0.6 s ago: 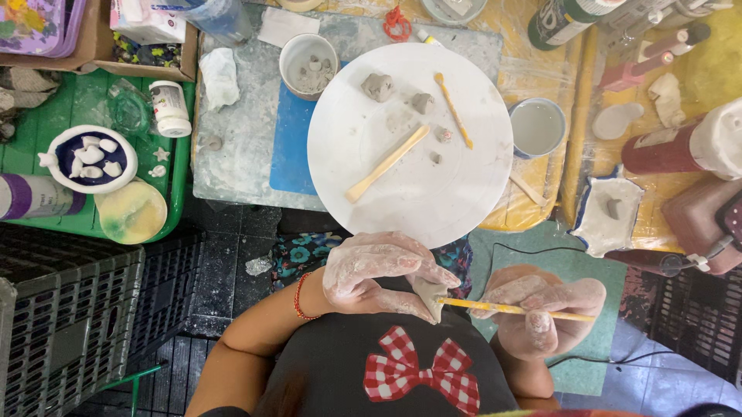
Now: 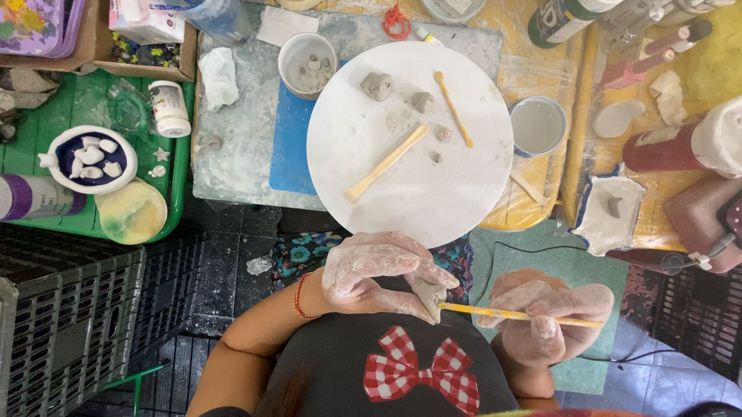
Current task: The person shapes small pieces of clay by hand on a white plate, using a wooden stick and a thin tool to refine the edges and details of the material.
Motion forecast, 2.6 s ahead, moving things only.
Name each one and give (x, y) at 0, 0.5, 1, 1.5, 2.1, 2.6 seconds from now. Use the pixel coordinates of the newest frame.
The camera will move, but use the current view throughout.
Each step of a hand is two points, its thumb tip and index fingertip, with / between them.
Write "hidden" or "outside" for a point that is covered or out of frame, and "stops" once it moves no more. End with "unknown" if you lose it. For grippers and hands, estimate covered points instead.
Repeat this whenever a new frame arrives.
thin yellow sculpting tool: (521, 315) (525, 314) (538, 317) (521, 307) (519, 323) (516, 326)
left hand: (423, 324)/(419, 257) (423, 320)/(417, 255) (421, 319)/(420, 251) (422, 319)/(426, 252) (417, 317)/(421, 241) (421, 313)/(428, 235)
right hand: (543, 314)/(547, 299) (548, 311)/(553, 298) (563, 323)/(569, 303) (543, 311)/(549, 295) (532, 337)/(536, 311) (566, 356)/(521, 316)

